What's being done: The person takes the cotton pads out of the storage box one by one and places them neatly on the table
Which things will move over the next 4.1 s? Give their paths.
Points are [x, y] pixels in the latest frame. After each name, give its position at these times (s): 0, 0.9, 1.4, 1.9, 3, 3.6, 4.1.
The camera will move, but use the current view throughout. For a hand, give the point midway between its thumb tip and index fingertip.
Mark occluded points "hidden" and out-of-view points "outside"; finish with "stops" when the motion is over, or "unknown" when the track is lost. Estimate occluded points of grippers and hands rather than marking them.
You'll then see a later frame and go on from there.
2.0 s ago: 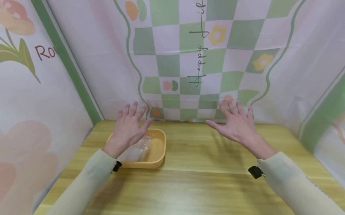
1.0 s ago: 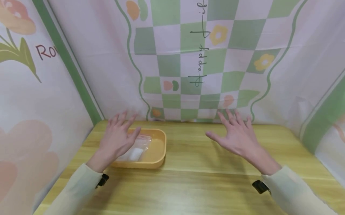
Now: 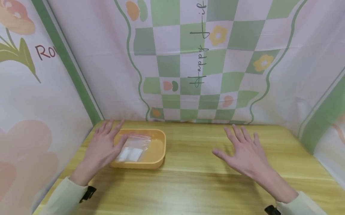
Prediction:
orange plastic storage box: [136, 149] [136, 149] [135, 148] [137, 149] [149, 149] stops
left hand: [132, 128] [114, 141] [114, 148] [116, 150] [128, 148] stops
right hand: [227, 138] [235, 168] [235, 178] [235, 177] [201, 156] [167, 141] [162, 144]

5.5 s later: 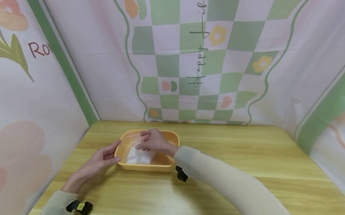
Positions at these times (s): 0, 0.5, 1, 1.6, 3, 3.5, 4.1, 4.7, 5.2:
clear zip bag with cotton pad: [141, 147] [142, 144] [144, 144] [153, 136] [205, 148] [205, 149] [199, 148] stops
right hand: [145, 141] [147, 139] [151, 138] [163, 127] [216, 138] [215, 141] [210, 141] [211, 143] [212, 143]

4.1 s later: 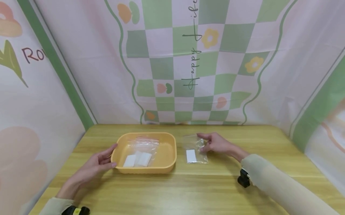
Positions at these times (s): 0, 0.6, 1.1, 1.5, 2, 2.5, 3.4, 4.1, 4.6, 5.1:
clear zip bag with cotton pad: hidden hidden hidden hidden [143, 152] [143, 152] [139, 152] [137, 152] [137, 148] [142, 143]
right hand: [206, 142] [207, 144] [208, 144] [206, 141] [177, 138] [158, 145] [149, 146] [142, 148] [144, 145] [151, 140]

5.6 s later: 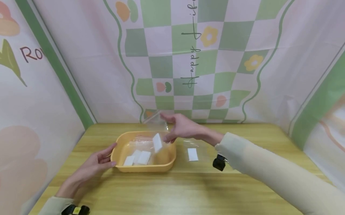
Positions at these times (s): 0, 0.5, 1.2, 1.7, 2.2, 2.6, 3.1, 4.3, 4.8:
clear zip bag with cotton pad: [157, 132] [184, 129] [212, 139] [215, 145] [217, 146] [217, 147] [217, 147] [217, 148] [214, 146]
right hand: [168, 127] [196, 122] [224, 134] [227, 140] [229, 143] [228, 145] [228, 145] [230, 145] [223, 138]

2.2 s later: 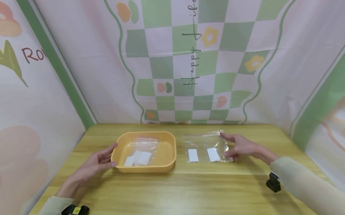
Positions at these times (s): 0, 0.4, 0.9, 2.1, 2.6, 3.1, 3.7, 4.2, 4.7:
right hand: [229, 144] [229, 145] [229, 146] [230, 146] [224, 139] [194, 137] [165, 142] [160, 149] [158, 147]

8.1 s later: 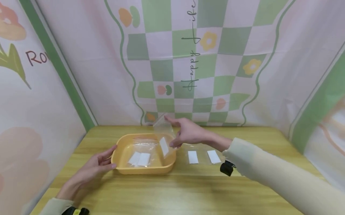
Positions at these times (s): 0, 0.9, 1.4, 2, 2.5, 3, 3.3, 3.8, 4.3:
clear zip bag with cotton pad: [164, 136] [208, 132] [227, 142] [236, 144] [235, 146] [237, 149] stops
right hand: [174, 130] [218, 126] [239, 134] [247, 137] [247, 139] [249, 146] [248, 148] stops

